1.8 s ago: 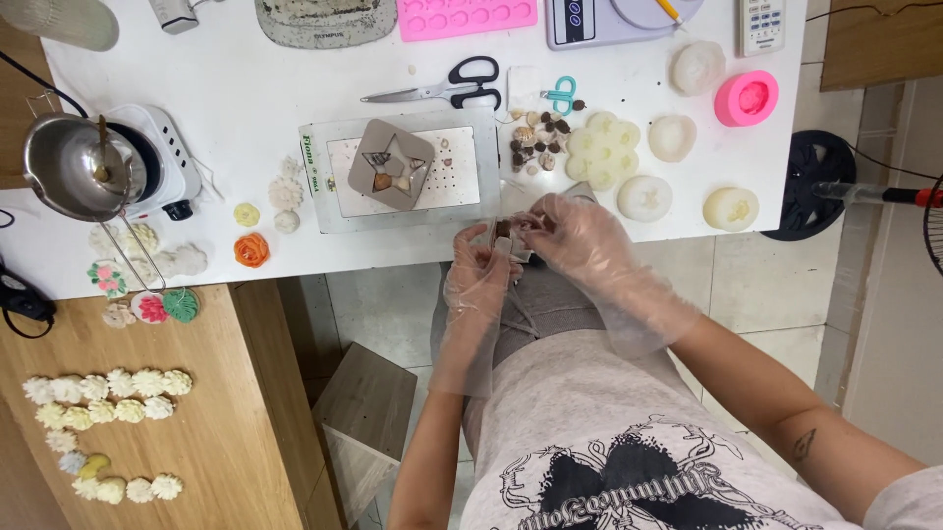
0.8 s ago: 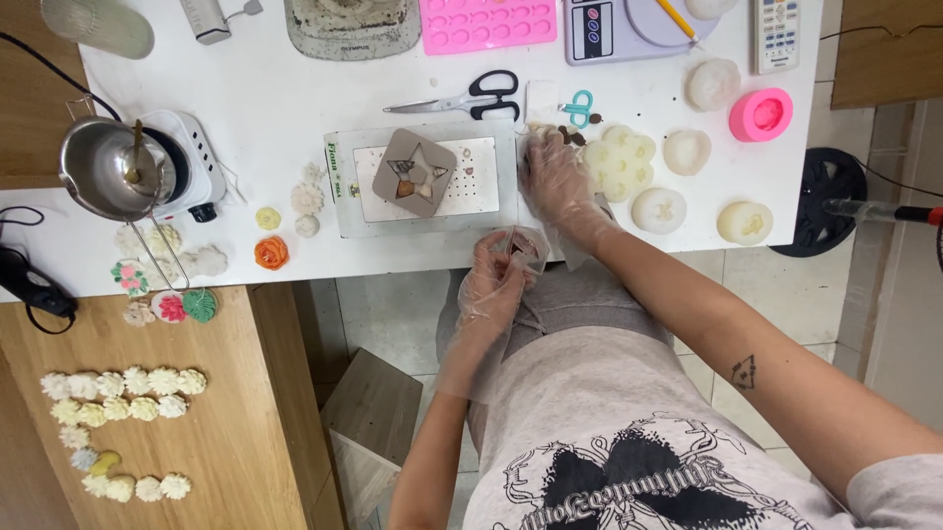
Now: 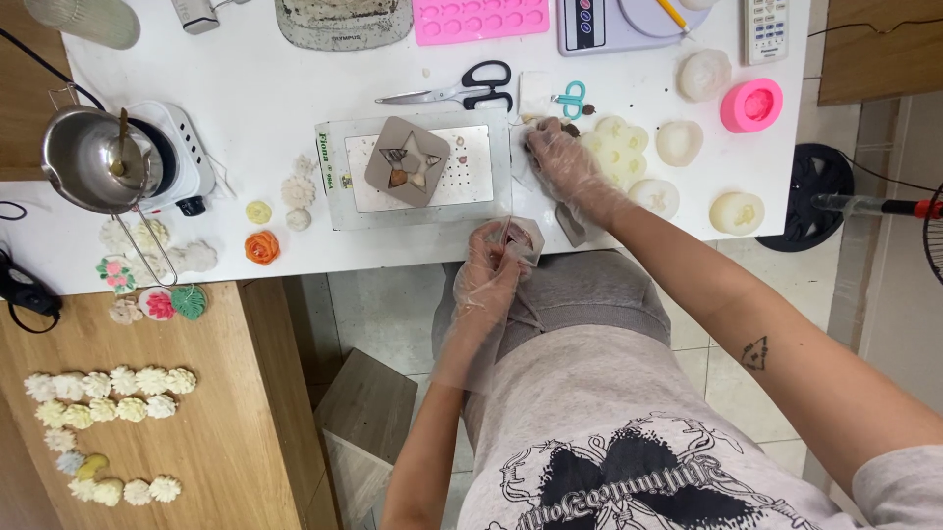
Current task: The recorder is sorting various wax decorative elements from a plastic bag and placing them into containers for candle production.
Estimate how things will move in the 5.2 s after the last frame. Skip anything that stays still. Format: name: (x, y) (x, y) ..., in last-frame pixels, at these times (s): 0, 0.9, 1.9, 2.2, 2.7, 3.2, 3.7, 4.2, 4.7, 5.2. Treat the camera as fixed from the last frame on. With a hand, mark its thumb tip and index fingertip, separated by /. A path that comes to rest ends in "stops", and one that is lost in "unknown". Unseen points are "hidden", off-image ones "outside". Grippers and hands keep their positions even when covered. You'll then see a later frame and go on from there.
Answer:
handful of brown and white shells: (535, 144) (551, 176) (539, 246) (535, 247) hidden hidden hidden hidden hidden hidden
right hand: (533, 158)/(532, 133) (533, 200)/(526, 172) (533, 260)/(520, 231) (533, 264)/(520, 225) (592, 203)/(596, 193) (554, 207)/(564, 200) (565, 196)/(570, 204) (571, 220)/(584, 198) (582, 198)/(574, 206) (559, 208)/(578, 199)

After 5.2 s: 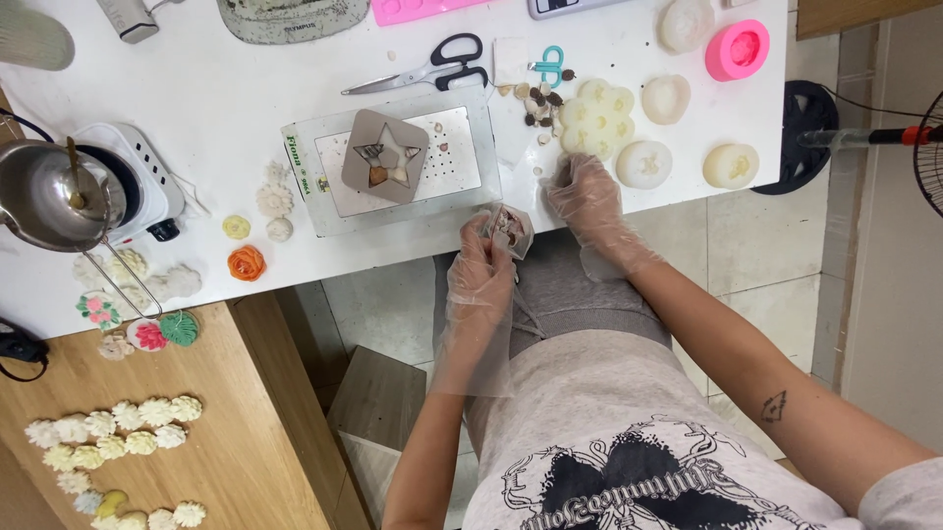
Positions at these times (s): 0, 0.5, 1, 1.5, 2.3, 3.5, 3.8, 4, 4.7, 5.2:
cluster of dark and cream shells: (541, 106) (541, 106) (541, 106) (541, 106) (524, 116) (556, 126) (528, 232) (526, 235) hidden hidden
right hand: (544, 184)/(563, 172) (534, 175)/(548, 122) (539, 172)/(535, 158) (521, 239)/(505, 220) (503, 136)/(521, 89) (536, 113)/(541, 122) (528, 228)/(513, 219) (555, 235)/(522, 216) (552, 193)/(535, 201) (564, 91)/(566, 67)

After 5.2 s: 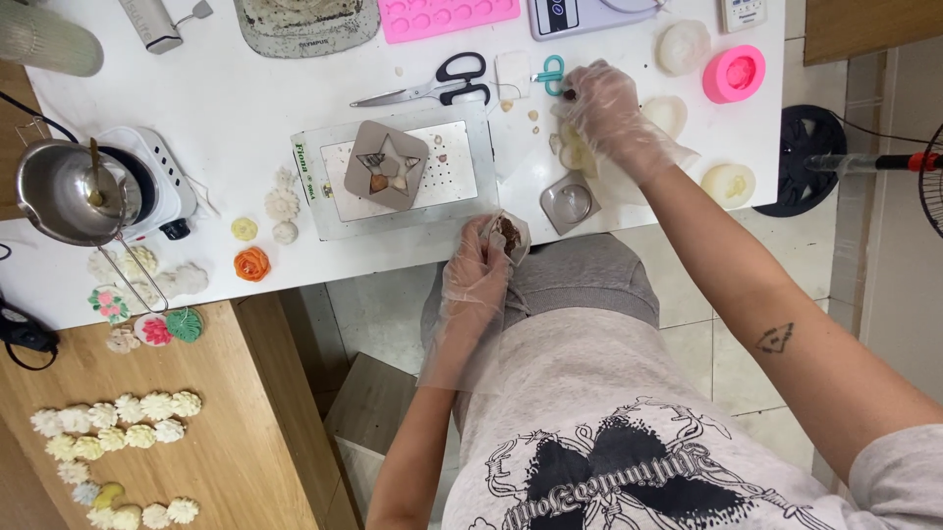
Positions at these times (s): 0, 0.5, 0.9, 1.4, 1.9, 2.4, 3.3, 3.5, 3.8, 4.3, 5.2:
small beige shell: (533, 115) (533, 115) (533, 115) (533, 115) (533, 115) (533, 110) (503, 224) hidden hidden hidden hidden
right hand: (566, 103)/(569, 80) (557, 145)/(569, 132) (558, 144)/(564, 135) (546, 185)/(549, 175) (545, 156)/(540, 146) (541, 112)/(544, 118) (525, 237)/(511, 218) (538, 207)/(527, 188) (526, 143)/(523, 137) (519, 228)/(513, 207) (508, 94)/(508, 89)

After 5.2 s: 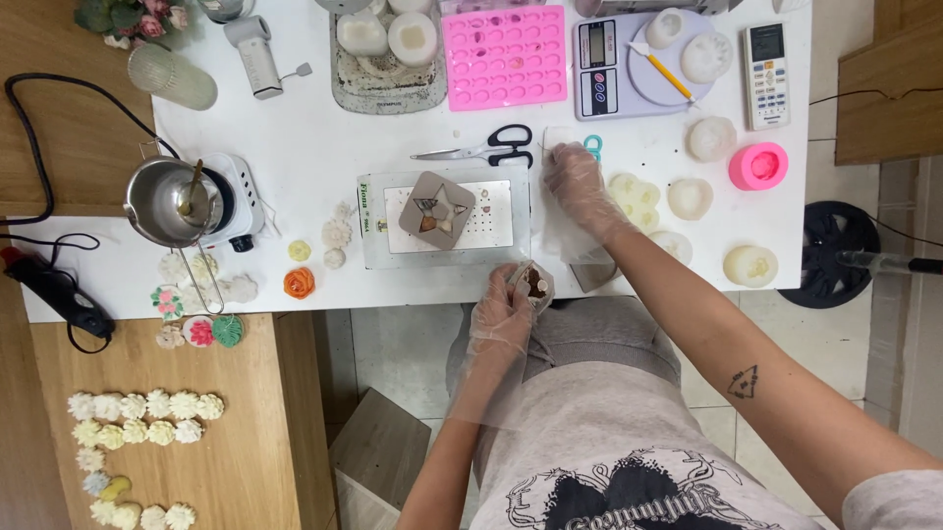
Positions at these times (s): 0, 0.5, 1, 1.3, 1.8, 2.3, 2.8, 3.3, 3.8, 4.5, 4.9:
small clear plastic bag: (532, 286) (532, 285) (528, 287) (522, 286) (526, 284) (525, 283) (528, 283) (529, 284) (538, 297) (597, 376) (631, 396)
small tan shell: (551, 160) (536, 273) hidden hidden hidden hidden hidden hidden hidden hidden hidden
tiny pale shell: (455, 132) (455, 132) hidden hidden hidden hidden (494, 96) hidden hidden hidden hidden
left hand: (520, 297)/(510, 266) (523, 292)/(514, 263) (518, 298)/(506, 269) (511, 299)/(500, 270) (517, 299)/(503, 267) (515, 300)/(501, 269) (518, 299)/(505, 268) (525, 294)/(512, 268) (531, 299)/(523, 272) (594, 383)/(566, 367) (629, 406)/(599, 390)
right hand: (552, 165)/(553, 161) (545, 280)/(543, 262) (466, 142)/(459, 134) (468, 135)/(465, 132) (470, 140)/(467, 137) (477, 133)/(476, 124) (497, 95)/(494, 96) (555, 301)/(550, 281) (547, 312)/(544, 295) (537, 163)/(537, 164) (546, 152)/(552, 149)

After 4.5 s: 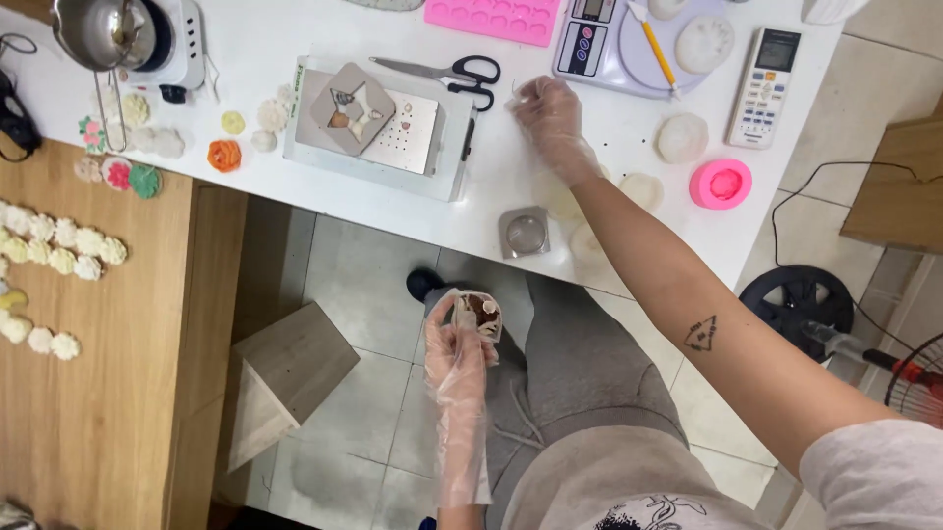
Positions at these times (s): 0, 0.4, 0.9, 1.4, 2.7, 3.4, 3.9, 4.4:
small clear plastic bag: (477, 317) (505, 351) (492, 364) (475, 382) (465, 413) (474, 381) (525, 371) (552, 318)
left hand: (470, 320)/(454, 297) (497, 358)/(479, 334) (483, 372)/(467, 354) (480, 389)/(461, 370) (458, 420)/(436, 422) (479, 388)/(457, 387) (521, 392)/(475, 362) (536, 302)/(510, 272)
right hand: (525, 94)/(524, 96) (536, 85)/(543, 83) (559, 214)/(558, 219) (494, 386)/(500, 376) (488, 287)/(489, 284) (494, 357)/(491, 346) (571, 413)/(572, 410) (609, 397)/(601, 374)

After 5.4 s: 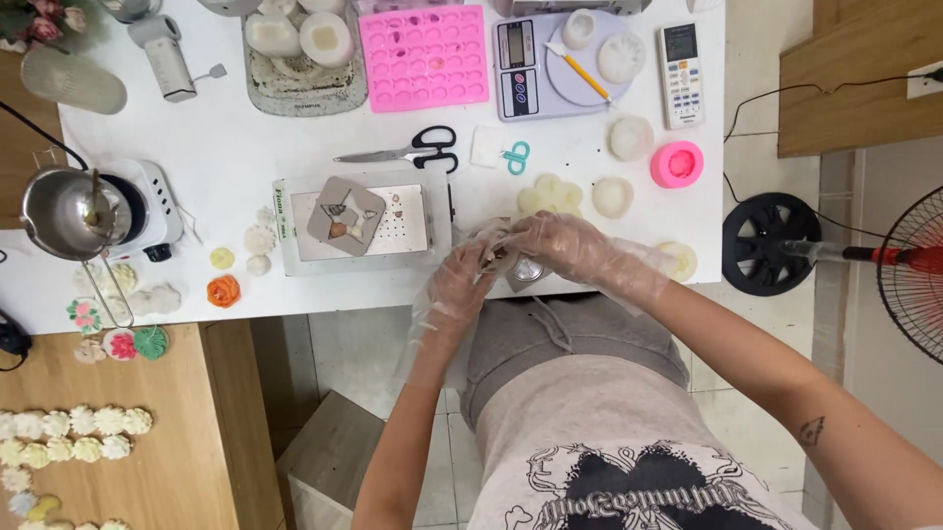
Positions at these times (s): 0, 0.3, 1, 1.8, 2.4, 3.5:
left hand: (489, 275)/(481, 240) (485, 258)/(494, 252) (475, 251)/(471, 245) (487, 259)/(487, 246) (486, 251)/(479, 232) (471, 250)/(469, 240)
right hand: (530, 254)/(506, 239) (532, 234)/(515, 228) (543, 224)/(516, 223) (531, 230)/(527, 220) (524, 232)/(522, 225) (501, 234)/(489, 215)

